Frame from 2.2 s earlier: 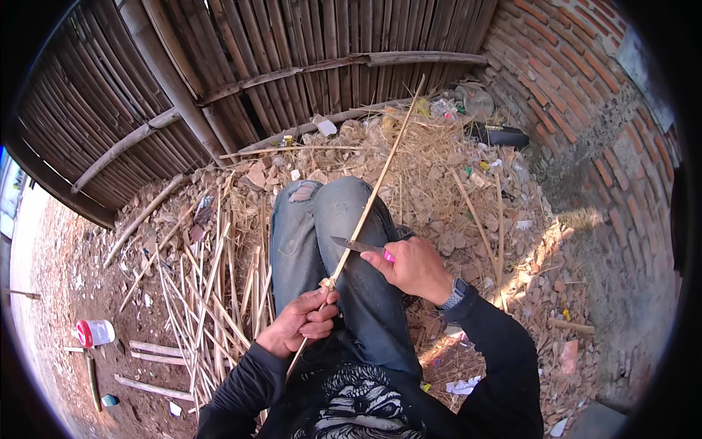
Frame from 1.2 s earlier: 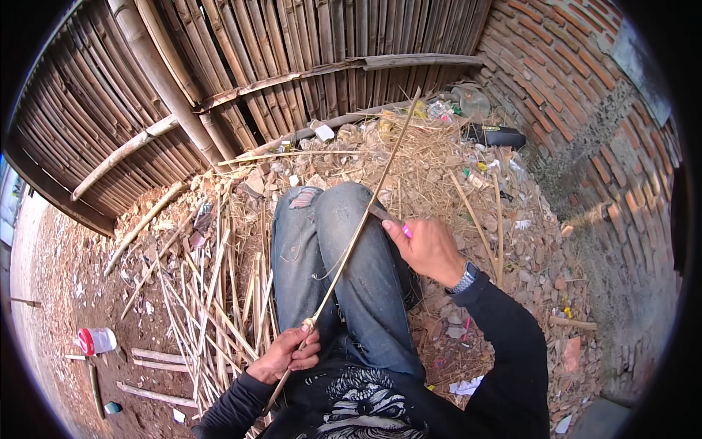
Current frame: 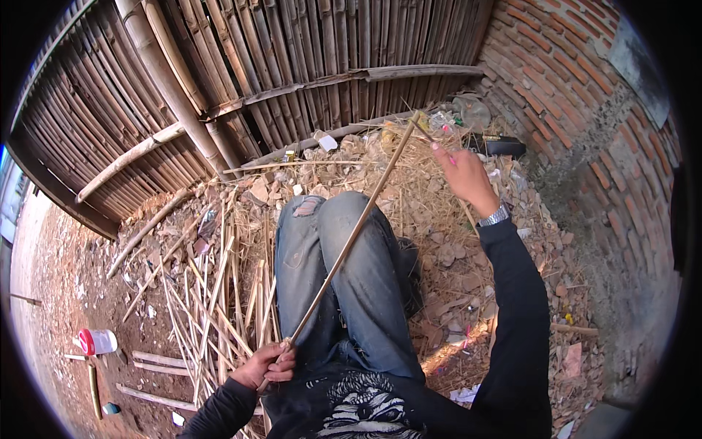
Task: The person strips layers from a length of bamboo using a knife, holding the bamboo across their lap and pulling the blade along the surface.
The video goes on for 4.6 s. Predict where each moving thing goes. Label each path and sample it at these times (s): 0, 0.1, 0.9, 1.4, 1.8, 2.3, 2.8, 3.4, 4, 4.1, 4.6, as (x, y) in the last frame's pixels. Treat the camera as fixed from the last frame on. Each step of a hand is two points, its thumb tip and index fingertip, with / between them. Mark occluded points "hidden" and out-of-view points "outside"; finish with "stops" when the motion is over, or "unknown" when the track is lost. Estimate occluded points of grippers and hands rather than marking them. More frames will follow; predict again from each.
long split bamboo strip: (329, 279) (341, 265) (337, 268) (349, 263) (333, 282) (331, 286) (334, 285) (326, 278) (330, 279) (328, 284) (335, 288)
knife with pink handle: (437, 146) (402, 207) (390, 222) (365, 276) (373, 244) (457, 137) (439, 177) (483, 143) (450, 170) (431, 196) (407, 225)
left hand: (283, 344)/(281, 360) (304, 324)/(303, 342) (300, 325)/(295, 344) (313, 317)/(311, 337) (286, 342)/(282, 363) (265, 358)/(263, 375) (273, 357)/(269, 375) (265, 359)/(264, 367) (262, 358)/(256, 365) (263, 362)/(257, 369) (266, 365)/(260, 380)
right hand: (433, 151)/(454, 179) (392, 207)/(423, 229) (379, 220)/(407, 239) (355, 284)/(386, 290) (364, 250)/(393, 259) (453, 142)/(465, 174) (430, 177)/(448, 200) (480, 139)/(488, 171) (442, 169)/(454, 194) (422, 188)/(437, 211) (398, 229)/(418, 243)

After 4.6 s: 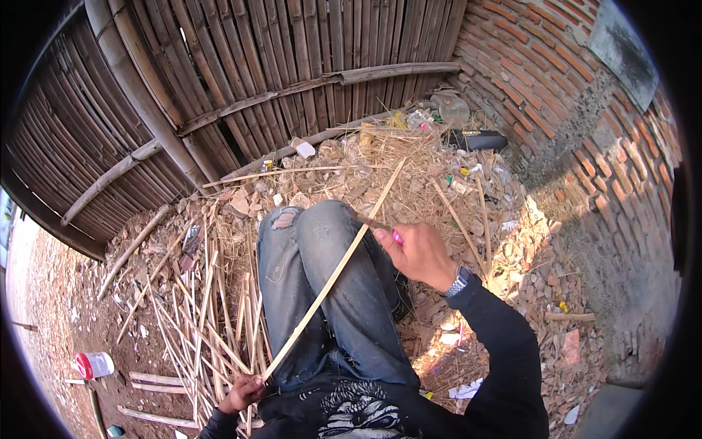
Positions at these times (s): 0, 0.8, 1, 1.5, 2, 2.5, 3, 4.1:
long split bamboo strip: (321, 297) (307, 279) (304, 280) (305, 285) (313, 281) (311, 274) (313, 270) (319, 268)
knife with pink handle: (388, 230) (393, 167) (349, 241) (416, 156) (421, 161) (405, 171) (416, 142) (417, 145)
left hand: (259, 379)/(254, 395) (255, 359)/(254, 382) (254, 362)/(252, 384) (247, 366)/(244, 385) (256, 353)/(251, 373) (251, 352)/(246, 372) (255, 340)/(249, 362) (260, 342)/(254, 363)
right hand: (378, 236)/(401, 248) (372, 187)/(399, 197) (343, 238)/(373, 235) (416, 154)/(422, 167) (422, 162)/(426, 190) (406, 170)/(415, 198) (411, 147)/(413, 175) (416, 142)/(422, 168)

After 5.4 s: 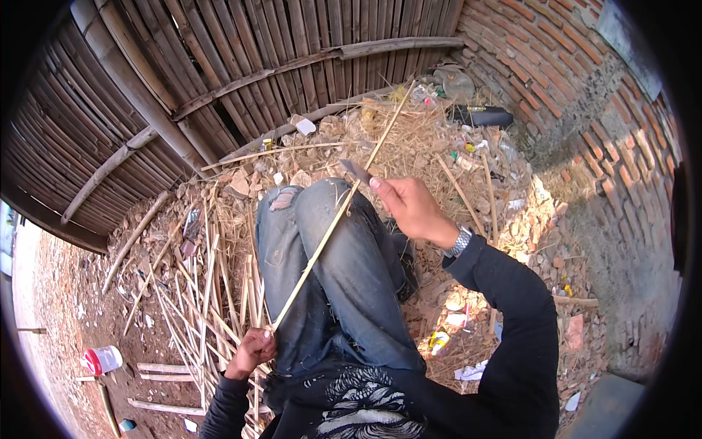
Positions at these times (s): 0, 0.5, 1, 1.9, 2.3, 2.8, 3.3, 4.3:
long split bamboo strip: (322, 244) (323, 250) (320, 245) (335, 230) (331, 233) (356, 216) (361, 206) (367, 235)
knife with pink handle: (372, 181) (403, 136) (376, 156) (375, 194) (349, 284) (364, 227) (374, 232) (414, 205)
left hand: (267, 330)/(263, 350) (277, 320)/(274, 340) (276, 317)/(271, 340) (309, 283)/(305, 310) (309, 281)/(304, 309) (333, 283)/(336, 295) (332, 294)/(331, 299) (267, 336)/(265, 350)
right hand: (376, 182)/(389, 206) (398, 137)/(408, 169) (377, 159)/(389, 183) (375, 194)/(389, 220) (343, 279)/(372, 302) (348, 239)/(368, 244) (366, 234)/(380, 237) (416, 209)/(417, 214)

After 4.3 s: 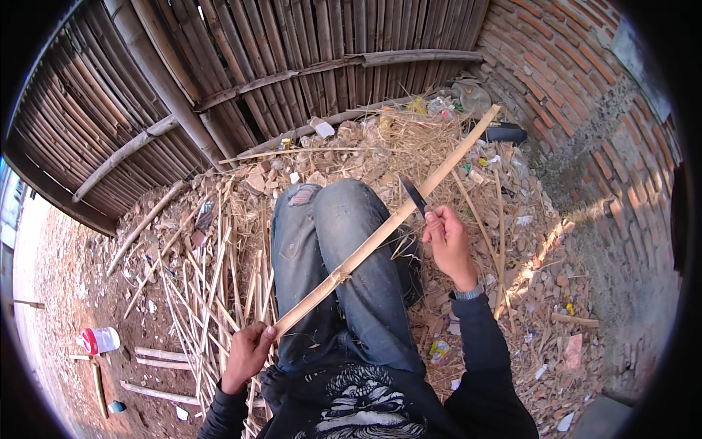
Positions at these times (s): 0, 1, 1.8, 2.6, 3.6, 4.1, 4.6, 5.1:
long split bamboo strip: (378, 237) (389, 206) (384, 200) (390, 201) (384, 202) (390, 203) (390, 201) (393, 198)
knife with pink handle: (426, 211) (393, 223) (406, 194) (390, 227) (444, 176) (393, 264) (396, 243) (397, 242)
left hand: (273, 329)/(269, 342) (288, 307)/(287, 327) (298, 302)/(297, 326) (296, 304)/(293, 323) (299, 311)/(302, 333) (321, 320)/(321, 331) stops
right hand: (427, 214)/(428, 220) (395, 221)/(401, 237) (405, 191)/(412, 214) (377, 240)/(386, 240) (423, 180)/(416, 186) (387, 265)/(399, 270) (392, 243)/(404, 265) (391, 241)/(408, 273)

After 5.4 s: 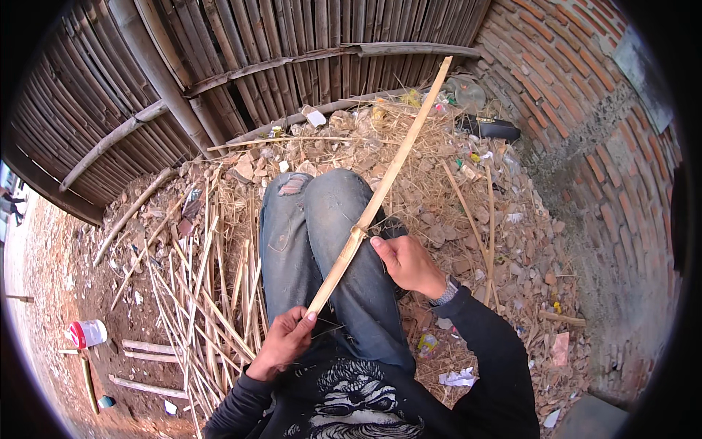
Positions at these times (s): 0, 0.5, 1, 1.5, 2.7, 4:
knife with pink handle: (381, 237) (379, 230) (385, 230) (378, 235) (410, 210) (389, 230)
left hand: (312, 314)/(308, 327) (313, 311)/(313, 328) (310, 313)/(313, 329) (317, 313)/(317, 329) (320, 314)/(317, 321) (325, 312)/(328, 330)
right hand: (374, 239)/(393, 261) (369, 233)/(389, 240) (377, 231)/(397, 262) (372, 238)/(391, 256) (380, 215)/(386, 231) (385, 230)/(389, 257)

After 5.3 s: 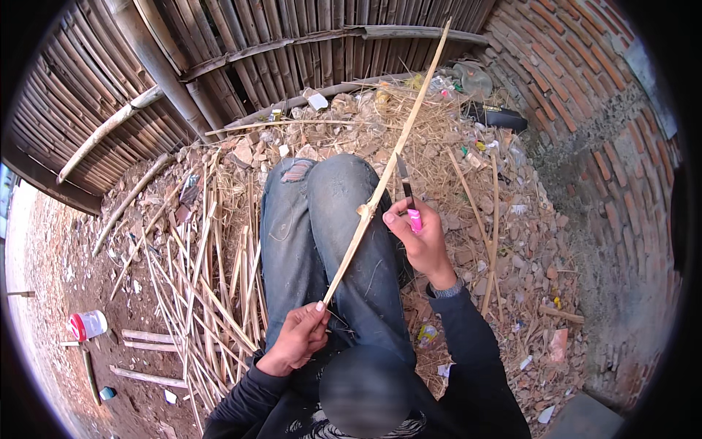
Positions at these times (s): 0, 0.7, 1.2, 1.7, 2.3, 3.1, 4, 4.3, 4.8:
knife with pink handle: (411, 205) (436, 146) (371, 213) (429, 154) (411, 206) (419, 200) (431, 196) (415, 208) (402, 215)
left hand: (319, 303)/(323, 324) (293, 313)/(287, 316) (301, 304)/(303, 314) (300, 305)/(290, 305) (302, 306)/(294, 306) (301, 302)/(292, 302) stops
right hand: (389, 214)/(393, 220) (439, 145)/(434, 165) (375, 213)/(384, 231) (432, 151)/(431, 170) (414, 203)/(420, 222) (420, 195)/(423, 213) (434, 191)/(435, 210) (417, 202)/(422, 220) (409, 206)/(414, 222)

